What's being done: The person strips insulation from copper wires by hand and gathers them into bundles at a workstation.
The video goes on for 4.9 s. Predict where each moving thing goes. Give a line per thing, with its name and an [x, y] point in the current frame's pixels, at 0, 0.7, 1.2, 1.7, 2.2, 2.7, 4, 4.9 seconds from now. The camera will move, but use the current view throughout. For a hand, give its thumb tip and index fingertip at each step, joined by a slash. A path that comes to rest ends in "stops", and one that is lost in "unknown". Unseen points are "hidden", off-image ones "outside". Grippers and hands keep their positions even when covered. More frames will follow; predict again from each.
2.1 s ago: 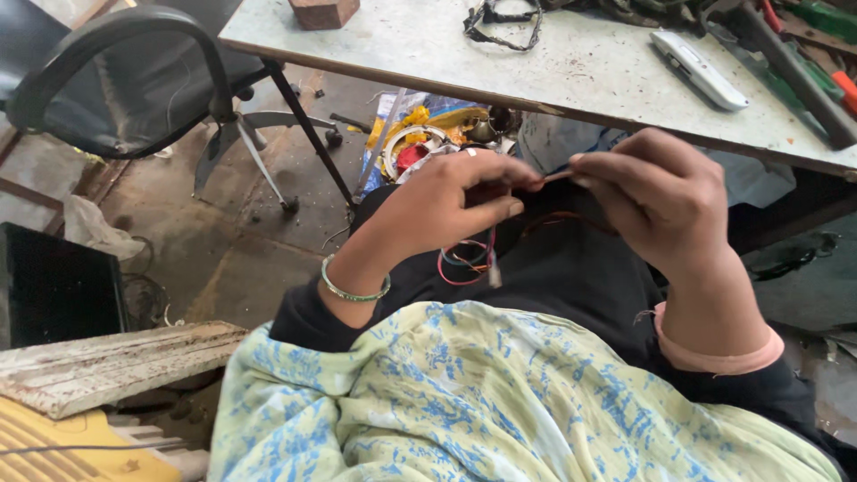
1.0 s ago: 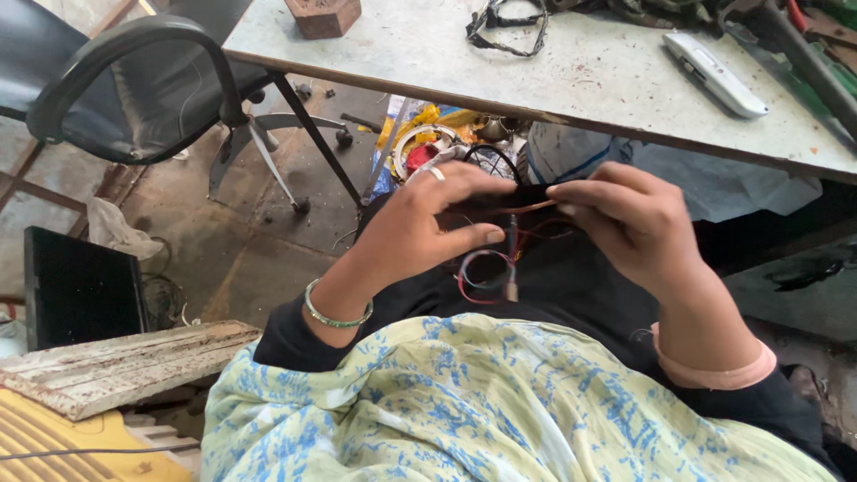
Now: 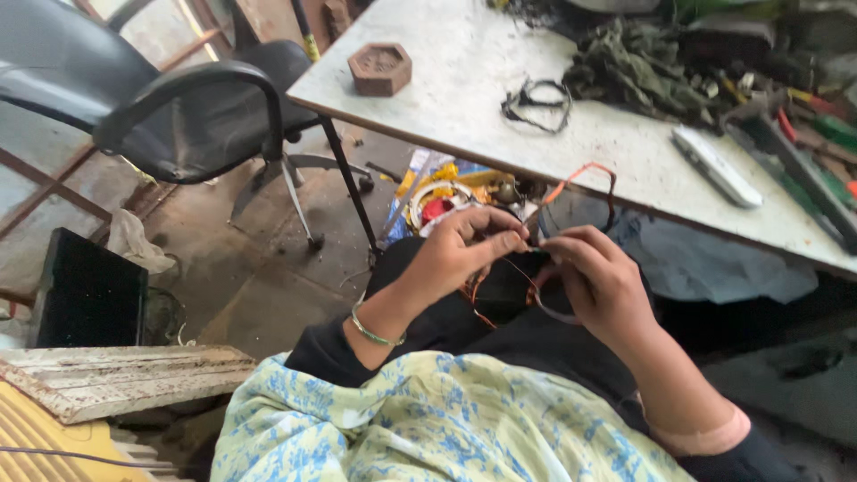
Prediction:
copper wire bundle: [525, 244] [538, 249] [550, 248] [573, 253] [620, 285] [657, 308] [657, 298] [649, 294]
red and blue wire with connector: [549, 288] [552, 294] [564, 321] [601, 342] [644, 366] [694, 394] [724, 380] [721, 384]
left hand: [511, 239]/[520, 234] [529, 251]/[537, 248] [526, 255]/[536, 255] [536, 268]/[545, 270] [577, 290]/[585, 287] [636, 290]/[644, 296] [649, 283]/[657, 275] [641, 274]/[649, 264]
right hand: [563, 262]/[547, 248] [544, 272]/[541, 257] [544, 274]/[543, 257] [570, 308]/[572, 298] [622, 332]/[635, 308] [688, 357]/[701, 332] [729, 362]/[732, 338] [735, 366]/[736, 343]

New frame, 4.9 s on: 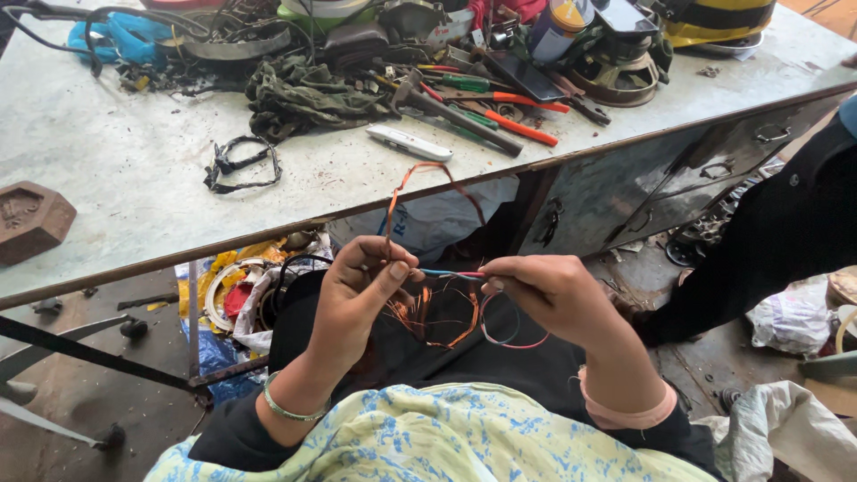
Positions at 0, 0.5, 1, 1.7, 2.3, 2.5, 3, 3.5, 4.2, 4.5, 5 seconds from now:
copper wire bundle: [415, 278] [435, 270] [436, 278] [427, 270] [428, 271] [421, 268] [268, 301] [295, 330] [313, 319] [320, 311] [241, 341]
red and blue wire with connector: [498, 305] [507, 319] [509, 303] [481, 295] [477, 326] [475, 326] [562, 264] [640, 231] [412, 286] [380, 285] hidden
left hand: [398, 269]/[399, 256] [434, 294]/[426, 265] [426, 292]/[419, 262] [419, 266]/[419, 239] [407, 251]/[423, 252] [379, 239]/[394, 236] outside/[3, 246] outside [356, 319]/[337, 274] [347, 312]/[358, 296] [212, 325]/[243, 306]
right hand: [498, 285]/[487, 269] [474, 300]/[464, 286] [491, 283]/[486, 270] [510, 261]/[501, 251] [473, 292]/[462, 278] [476, 293]/[464, 281] [630, 181]/[615, 166] [741, 107]/[719, 101] [479, 151]/[454, 157] [470, 143]/[451, 152] unknown

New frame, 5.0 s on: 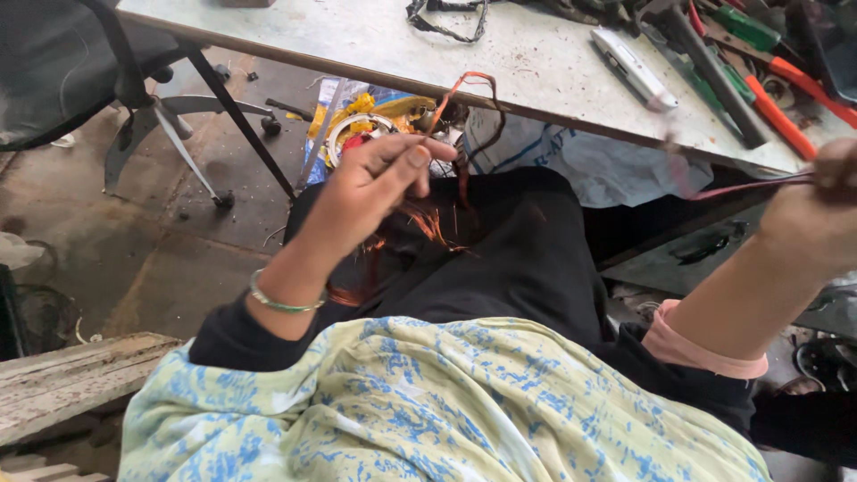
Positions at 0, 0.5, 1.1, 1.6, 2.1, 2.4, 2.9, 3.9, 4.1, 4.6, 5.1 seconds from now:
copper wire bundle: [431, 187] [424, 193] [452, 192] [486, 188] [476, 208] [479, 214] [479, 205] [485, 221] [495, 241] [527, 256] [593, 261]
left hand: [421, 157]/[448, 157] [413, 161]/[440, 161] [441, 178]/[453, 170] [477, 225]/[479, 150] [479, 209]/[480, 199] [474, 215]/[485, 210] [478, 206]/[477, 188] [482, 224]/[498, 210] [502, 243]/[515, 235] [537, 272]/[544, 263] [604, 266]/[609, 256]

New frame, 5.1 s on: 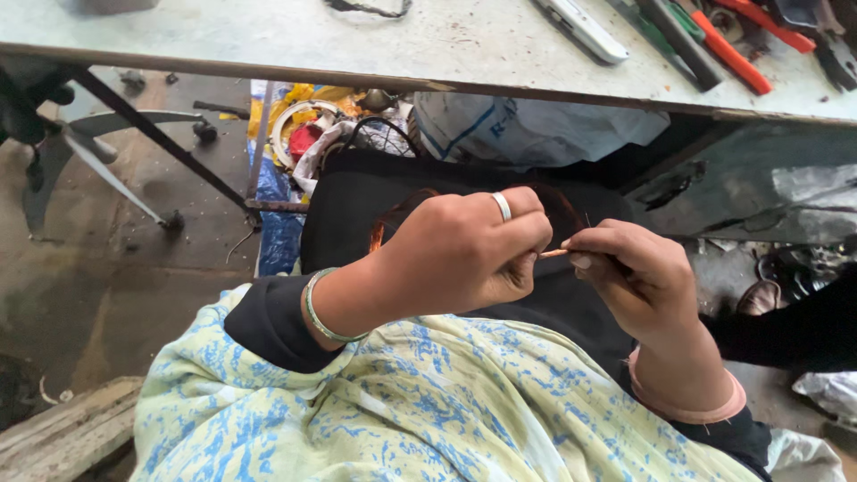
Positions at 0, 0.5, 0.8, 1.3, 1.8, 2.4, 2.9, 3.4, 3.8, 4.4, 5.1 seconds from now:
copper wire bundle: [522, 250] [574, 269] [588, 274] [607, 259] [601, 254] [535, 232] [458, 222] [398, 230] [391, 226] [385, 251] [393, 257]
left hand: [530, 258]/[531, 248] [585, 286]/[591, 281] [596, 305]/[598, 292] [601, 274]/[605, 258] [603, 259]/[592, 244] [556, 253]/[549, 242] [473, 229]/[480, 216] [420, 251]/[435, 239] [407, 231]/[402, 211] [422, 287]/[437, 268] [417, 278]/[416, 268]
right hand: [576, 258]/[573, 244] [626, 281]/[626, 268] [639, 292]/[637, 281] [642, 279]/[640, 266] [635, 265]/[636, 255] [592, 243]/[596, 232] [537, 230]/[524, 223] [473, 209]/[459, 197] [454, 215]/[450, 206] [459, 247]/[464, 247] [476, 257]/[491, 242]

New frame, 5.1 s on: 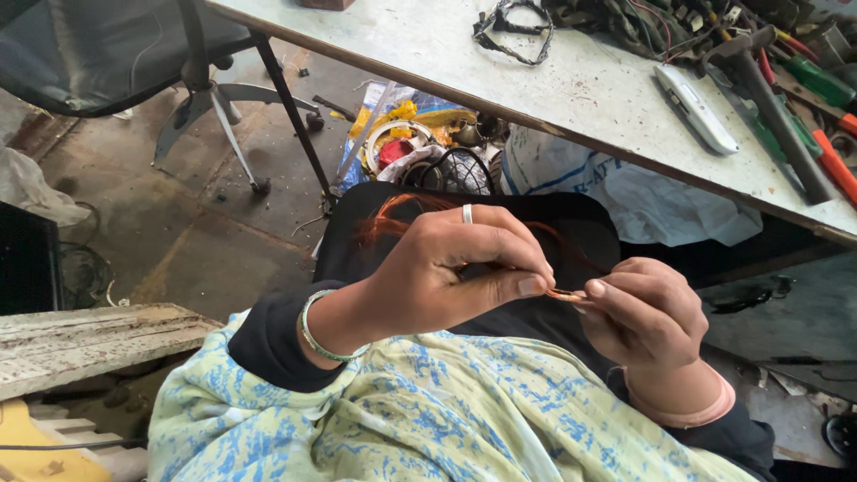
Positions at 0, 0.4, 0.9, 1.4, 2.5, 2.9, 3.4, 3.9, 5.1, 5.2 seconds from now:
copper wire bundle: [509, 265] [515, 277] [499, 265] [501, 269] [484, 236] [487, 242] [495, 235] [476, 227] [484, 222] [485, 222]
left hand: [540, 288]/[541, 278] [511, 259]/[510, 245] [539, 364]/[539, 306] [541, 288]/[538, 280] [531, 304]/[554, 284] [526, 298]/[556, 283] [521, 280]/[548, 268] [525, 276]/[541, 267] [520, 284]/[541, 273] [518, 285]/[543, 276]
right hand: [576, 291]/[601, 280] [574, 301]/[597, 311] [564, 309]/[588, 323] [541, 314]/[559, 318] [569, 290]/[591, 283] [563, 289]/[590, 302] [586, 283]/[583, 263] [543, 288]/[547, 272] [540, 289]/[543, 282] [543, 291]/[545, 289]

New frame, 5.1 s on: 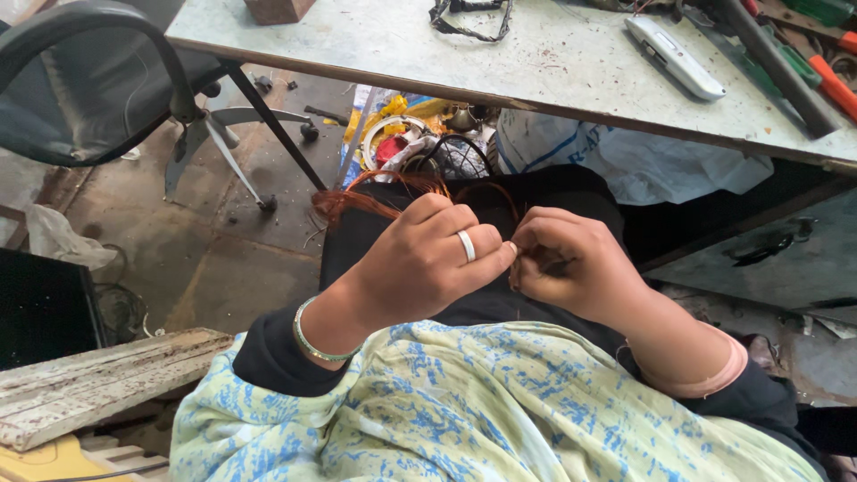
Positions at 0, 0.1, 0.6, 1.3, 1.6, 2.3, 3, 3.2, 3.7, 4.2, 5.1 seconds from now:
copper wire bundle: [449, 208] [449, 207] [464, 211] [456, 207] [456, 208] [455, 207] [442, 210] [440, 211] [469, 221] [480, 219] [681, 321]
left hand: [489, 265]/[508, 251] [487, 266]/[510, 254] [487, 271]/[516, 259] [496, 266]/[518, 255] [498, 278]/[526, 270] [491, 261]/[520, 248] [498, 262]/[516, 252] [499, 274]/[525, 268] [497, 232]/[503, 219] [562, 325]/[599, 325] [718, 360]/[751, 352]
right hand: [519, 266]/[520, 259] [521, 268]/[522, 265] [542, 266]/[530, 265] [528, 268]/[531, 251] [532, 280]/[529, 280] [539, 260]/[540, 254] [530, 269]/[529, 264] [537, 283]/[534, 281] [563, 242]/[541, 240] [593, 229]/[593, 212] [761, 380]/[787, 370]

